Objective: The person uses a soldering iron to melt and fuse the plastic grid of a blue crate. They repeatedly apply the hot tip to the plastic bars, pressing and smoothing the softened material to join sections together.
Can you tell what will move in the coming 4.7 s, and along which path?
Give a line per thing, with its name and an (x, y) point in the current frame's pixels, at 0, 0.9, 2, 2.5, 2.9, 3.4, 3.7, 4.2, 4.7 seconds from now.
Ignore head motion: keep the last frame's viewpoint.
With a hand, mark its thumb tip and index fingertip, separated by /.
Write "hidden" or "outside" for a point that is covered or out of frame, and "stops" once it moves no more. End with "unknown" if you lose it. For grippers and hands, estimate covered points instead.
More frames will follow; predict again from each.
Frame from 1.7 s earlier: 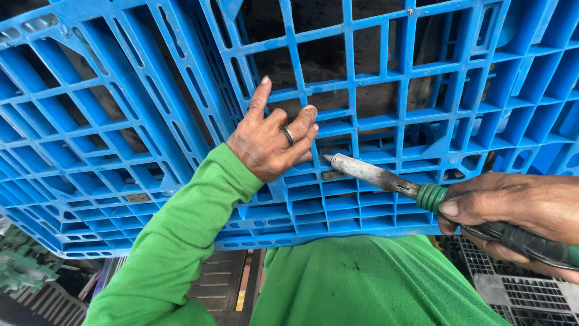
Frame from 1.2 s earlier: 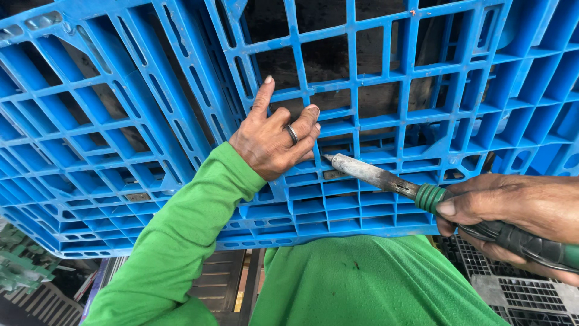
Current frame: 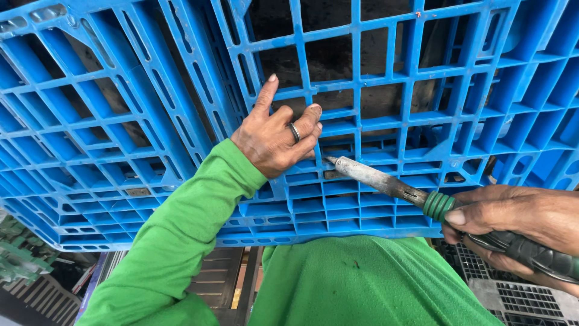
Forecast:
soldering iron with green and black handle: (429, 202) (429, 167) (437, 151) (443, 147) (431, 146) (442, 148) (495, 172) (431, 214) (431, 205)
left hand: (312, 152)/(317, 128) (313, 141)/(320, 123) (316, 134)/(319, 122) (315, 134)/(319, 121) (316, 133)/(320, 119) (321, 138)/(324, 116) (320, 129)/(326, 108) (324, 115)/(327, 76) (325, 116)/(329, 71)
right hand: (448, 215)/(456, 237) (467, 194)/(464, 166) (480, 166)/(463, 128) (484, 166)/(467, 127) (473, 159)/(456, 121) (486, 166)/(466, 128) (499, 230)/(522, 170) (430, 248)/(436, 214) (445, 235)/(440, 202)

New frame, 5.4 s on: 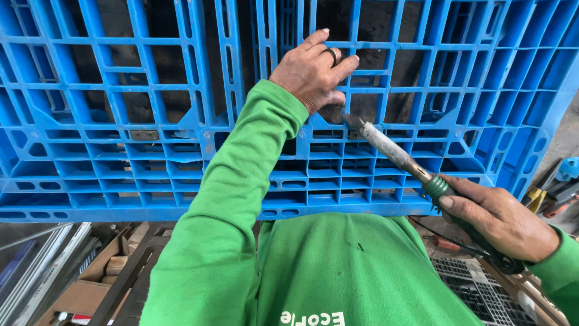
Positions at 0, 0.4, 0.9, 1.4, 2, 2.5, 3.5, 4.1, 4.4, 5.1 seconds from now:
soldering iron with green and black handle: (431, 183) (431, 181) (424, 182) (426, 201) (270, 125) (235, 137) (260, 129) (274, 107) (277, 106) (270, 118)
left hand: (343, 105)/(356, 59) (342, 104)/(355, 60) (344, 103)/(356, 57) (338, 101)/(351, 59) (264, 189)/(271, 149) (225, 180)/(230, 173) (225, 154)/(195, 171) (261, 123)/(229, 153) (263, 129)/(223, 159) (220, 179)/(225, 158)
right hand: (448, 204)/(432, 184) (449, 202)/(438, 189) (442, 202)/(431, 193) (427, 231)/(432, 198) (264, 186)/(285, 159) (372, 152)/(399, 112) (397, 107)/(415, 84) (396, 118)/(409, 94) stops

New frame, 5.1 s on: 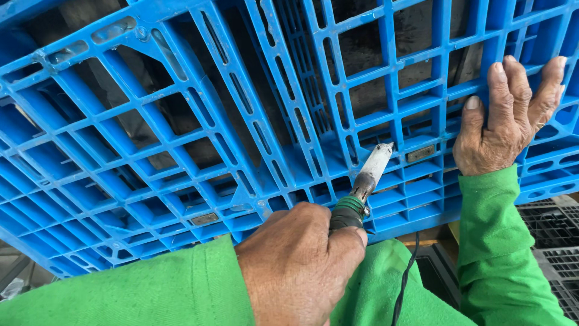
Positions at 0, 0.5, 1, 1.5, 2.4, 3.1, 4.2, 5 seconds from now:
soldering iron with green and black handle: (355, 199) (356, 198) (367, 205) (398, 211) (386, 190) (390, 186) (395, 191) (394, 186)
left hand: (329, 289)/(325, 262) (343, 277)/(324, 279) (369, 245)/(340, 288) (391, 245)/(360, 288) (368, 243)/(359, 227) (366, 243)/(352, 243) (371, 247)/(357, 235) (373, 242)/(352, 246)
right hand: (476, 105)/(491, 75) (476, 105)/(491, 76) (476, 104)/(487, 72) (440, 74)/(419, 55) (439, 69)/(420, 56) stops

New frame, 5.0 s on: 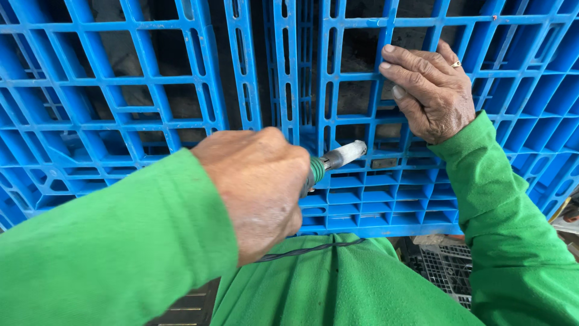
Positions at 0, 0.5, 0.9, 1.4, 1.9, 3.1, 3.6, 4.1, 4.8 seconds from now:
soldering iron with green and black handle: (320, 165) (321, 175) (355, 233) (407, 270) (407, 250) (359, 258) (330, 239) (330, 234) (335, 230)
left hand: (284, 213)/(263, 212) (284, 223)/(260, 208) (339, 292)/(353, 233) (349, 314)/(379, 256) (321, 143)/(328, 127) (303, 130)/(315, 126) (322, 118)/(322, 117) (317, 117)/(320, 117) (317, 118)/(329, 87)
right hand: (398, 87)/(384, 71) (412, 79)/(403, 63) (441, 236)/(402, 199) (381, 295)/(377, 248) (400, 282)/(426, 245) (342, 279)/(363, 255) (318, 257)/(343, 234) (319, 254)/(344, 229) (326, 248)/(347, 222)

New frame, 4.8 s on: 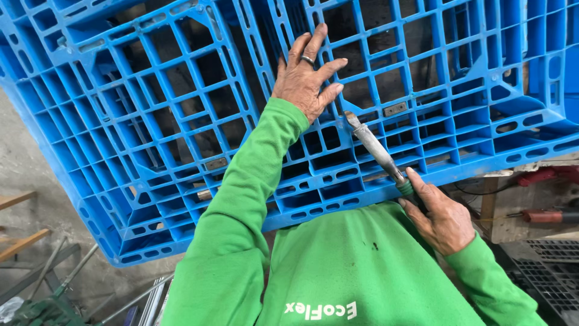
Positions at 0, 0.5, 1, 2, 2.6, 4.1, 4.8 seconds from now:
soldering iron with green and black handle: (403, 183) (402, 187) (406, 184) (411, 187) (397, 181) (371, 189) (373, 187)
left hand: (343, 91)/(343, 66) (349, 97)/(341, 70) (341, 91)/(343, 66) (341, 102)/(341, 75) (333, 106)/(341, 93) (340, 87)/(339, 85) (340, 87)/(340, 86)
right hand: (402, 205)/(409, 169) (401, 209)/(409, 174) (408, 208)/(415, 171) (412, 210)/(417, 175) (395, 205)/(407, 167) (364, 210)/(379, 180) (366, 208)/(383, 178)

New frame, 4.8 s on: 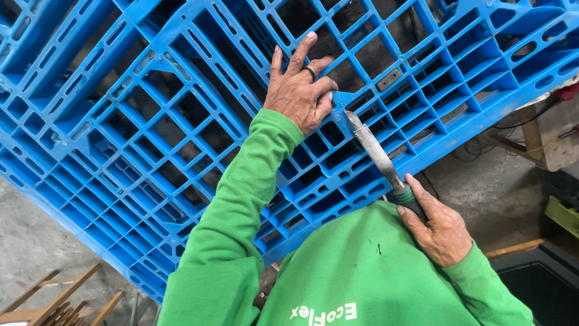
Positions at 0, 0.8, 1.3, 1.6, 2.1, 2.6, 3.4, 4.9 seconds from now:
soldering iron with green and black handle: (400, 187) (426, 186) (427, 189) (417, 190) (405, 192) (408, 186) (446, 158) (445, 165)
left hand: (332, 96)/(331, 93) (327, 112)/(331, 96) (328, 110)/(335, 98) (331, 108)/(335, 96) (332, 104)/(334, 89) (326, 107)/(332, 96) (320, 102)/(332, 89) (325, 89)/(321, 66)
right hand: (400, 212)/(408, 174) (431, 209)/(430, 173) (436, 212)/(435, 176) (422, 214)/(425, 177) (405, 214)/(413, 178) (413, 210)/(416, 169) (458, 189)/(446, 141) (473, 176)/(455, 182)

